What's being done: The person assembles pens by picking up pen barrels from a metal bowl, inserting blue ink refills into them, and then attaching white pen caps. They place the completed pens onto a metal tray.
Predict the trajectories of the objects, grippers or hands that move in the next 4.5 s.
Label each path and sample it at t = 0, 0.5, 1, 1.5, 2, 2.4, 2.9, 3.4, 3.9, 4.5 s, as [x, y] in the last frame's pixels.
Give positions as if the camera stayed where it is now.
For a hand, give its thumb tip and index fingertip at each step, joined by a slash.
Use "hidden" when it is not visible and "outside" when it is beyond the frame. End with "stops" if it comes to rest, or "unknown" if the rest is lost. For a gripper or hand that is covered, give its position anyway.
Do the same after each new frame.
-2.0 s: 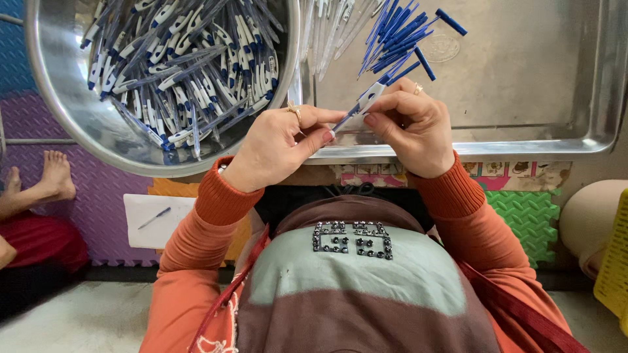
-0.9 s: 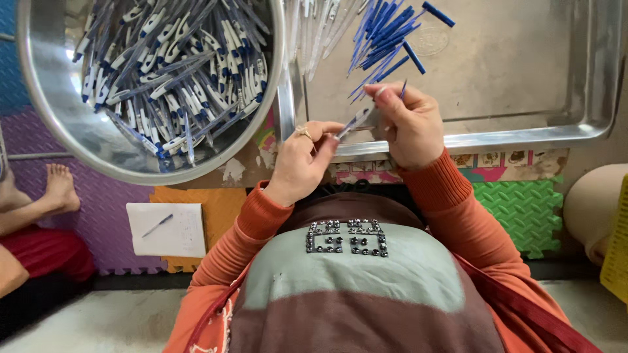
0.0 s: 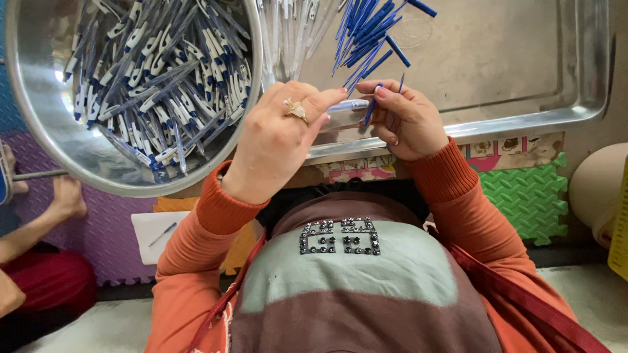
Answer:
clear pen barrel with white clip: [339, 107] [300, 95] [327, 89] [337, 78] hidden hidden hidden hidden hidden hidden
clear pen barrel with white clip: hidden hidden hidden hidden hidden hidden hidden hidden [167, 54] [314, 105]
blue plastic pen plunger: [371, 110] [404, 90] [391, 100] [366, 91] [341, 81] stops
thin blue ink refill: hidden [375, 88] [360, 105] [363, 91] [365, 77] [365, 77] [365, 77] [365, 77] hidden hidden
thin blue pick tool: [400, 86] [434, 76] [413, 83] hidden hidden hidden hidden hidden hidden hidden
left hand: [327, 108]/[345, 94] [270, 115]/[288, 114] [321, 114]/[316, 110] [331, 100]/[328, 98] [320, 77]/[301, 50] [313, 147]/[313, 127] [354, 82]/[364, 59] [177, 82]/[170, 67] [171, 72]/[161, 61] [316, 127]/[314, 96]
right hand: [381, 91]/[364, 88] [403, 73]/[399, 67] [383, 90]/[377, 85] [347, 98]/[348, 95] [419, 75]/[420, 77] outside [396, 75]/[395, 39] [416, 46]/outside [388, 22]/[401, 1] [340, 110]/[347, 106]

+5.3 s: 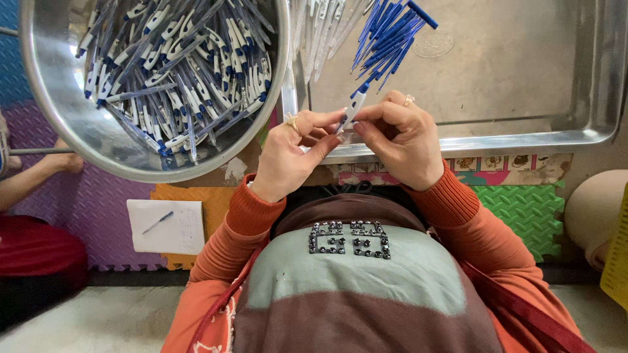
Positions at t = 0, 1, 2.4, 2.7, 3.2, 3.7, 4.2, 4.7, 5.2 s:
clear pen barrel with white clip: [349, 114] [353, 125] [352, 101] [348, 107] [356, 103] hidden hidden hidden hidden
blue plastic pen plunger: [363, 89] [383, 100] [440, 83] [428, 80] [402, 84] [377, 88] stops
thin blue pick tool: hidden hidden [450, 91] [441, 84] [409, 83] [445, 109] [556, 6] hidden hidden
left hand: [342, 139]/[342, 111] [342, 139]/[353, 123] [343, 114]/[340, 86] [339, 117]/[335, 116] [353, 113]/[351, 112] [335, 91]/[323, 49] [349, 147]/[352, 107] [207, 74]/[212, 60] [223, 73]/[214, 76]
right hand: [358, 124]/[355, 117] [409, 82]/[384, 77] [416, 91]/[409, 82] [409, 90]/[404, 75] [366, 110]/[365, 110] [419, 109]/[417, 109] [529, 8]/outside [404, 119]/[416, 121] [368, 163]/[372, 154]

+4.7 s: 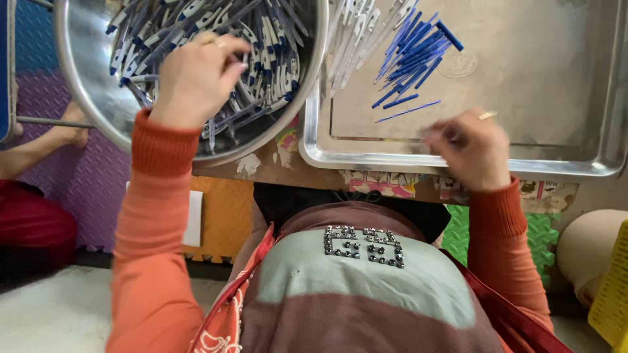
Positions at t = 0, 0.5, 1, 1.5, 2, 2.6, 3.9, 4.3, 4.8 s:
clear pen barrel with white clip: hidden hidden [294, 103] [371, 112] [362, 120] [370, 121] [382, 122] [393, 115] [379, 100]
blue plastic pen plunger: hidden hidden hidden [375, 77] [361, 81] [379, 102] [411, 125] [417, 123] [456, 118]
thin blue pick tool: hidden hidden hidden hidden hidden hidden hidden [439, 114] [474, 118]
left hand: [242, 67]/[248, 54] [254, 67]/[245, 69] [289, 110]/[287, 100] [379, 132]/[380, 113] [372, 132]/[378, 120] [365, 137]/[367, 113] [376, 127]/[379, 122] [402, 109]/[386, 108] [362, 112]/[366, 101]
right hand: [425, 135]/[436, 138] [385, 173]/[390, 165] [354, 158]/[358, 112] [361, 146]/[366, 150] [380, 126]/[375, 121] [374, 131]/[373, 125] [440, 105]/[408, 104] [416, 117]/[401, 108] [441, 115]/[437, 110]

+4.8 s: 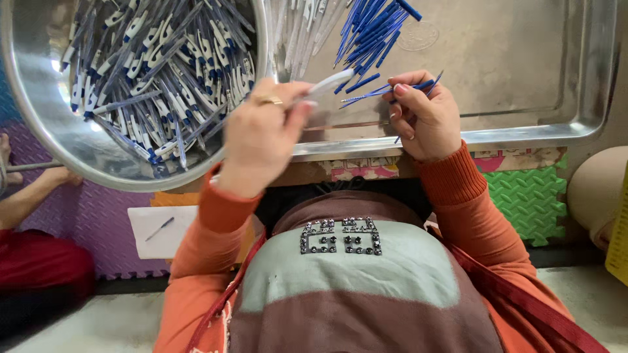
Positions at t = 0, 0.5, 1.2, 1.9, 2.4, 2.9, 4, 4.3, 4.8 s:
clear pen barrel with white clip: [322, 86] [318, 82] [357, 88] hidden hidden hidden hidden hidden hidden
blue plastic pen plunger: [420, 86] [381, 75] [329, 60] stops
thin blue pick tool: [434, 83] [408, 33] hidden hidden hidden hidden hidden hidden hidden
left hand: [307, 102]/[311, 90] [312, 102]/[309, 108] [350, 114]/[353, 113] [331, 63]/[327, 32] [304, 134]/[309, 124] [294, 140]/[298, 132] [272, 174]/[297, 161] [187, 182]/[124, 205] [158, 43]/[145, 10]
right hand: [399, 87]/[396, 82] [378, 49]/[372, 29] [363, 122]/[366, 118] outside [456, 12]/[462, 10] [407, 55]/[409, 39] [402, 53]/[406, 41] stops

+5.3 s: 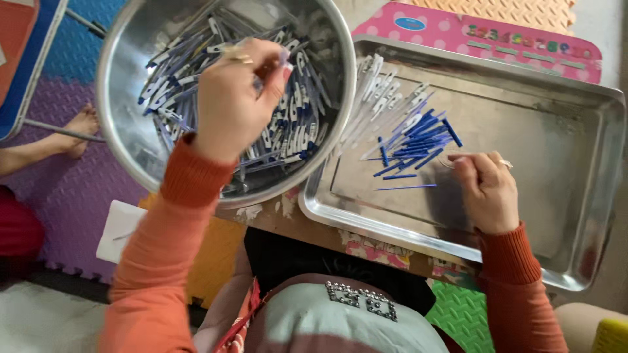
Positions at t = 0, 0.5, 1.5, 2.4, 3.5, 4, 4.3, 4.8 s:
clear pen barrel with white clip: [280, 61] [436, 124] [422, 125] [423, 128] [423, 141] [420, 138] [420, 139] [413, 135]
blue plastic pen plunger: hidden [479, 108] [440, 97] [442, 101] [488, 134] [528, 140] [504, 145] [470, 145]
thin blue ink refill: hidden hidden hidden hidden hidden [474, 125] [499, 131] [459, 131]
left hand: [283, 63]/[284, 62] [417, 141]/[416, 122] [406, 149]/[417, 118] [407, 155]/[418, 125] [405, 145]/[412, 148] [403, 143]/[407, 145] [404, 142]/[409, 146] [410, 149]/[401, 152]
right hand: [463, 161]/[451, 162] [465, 126]/[449, 107] [429, 138]/[428, 134] [433, 135]/[430, 134] [524, 132]/[511, 132] [516, 129]/[512, 136] [502, 128]/[497, 132] [449, 129]/[450, 135]

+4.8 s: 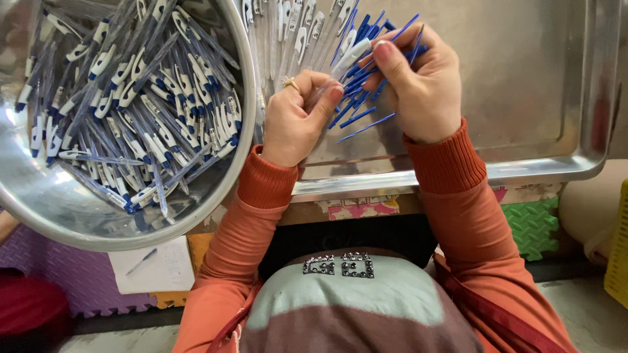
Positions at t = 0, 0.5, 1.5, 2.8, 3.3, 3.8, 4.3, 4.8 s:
clear pen barrel with white clip: hidden hidden hidden hidden hidden [243, 99] [327, 30] [349, 49]
left hand: [340, 90]/[336, 95] [334, 86]/[330, 92] [321, 80]/[320, 62] [204, 200]/[220, 183] [191, 77]/[165, 53] [194, 114]/[212, 104] [337, 62]/[308, 8] [348, 80]/[338, 38]
right hand: [378, 44]/[384, 51] [363, 58]/[362, 39] [337, 87]/[344, 89] outside [364, 53]/[353, 59] [364, 62]/[352, 62] [359, 62]/[351, 53] [364, 59]/[360, 45]

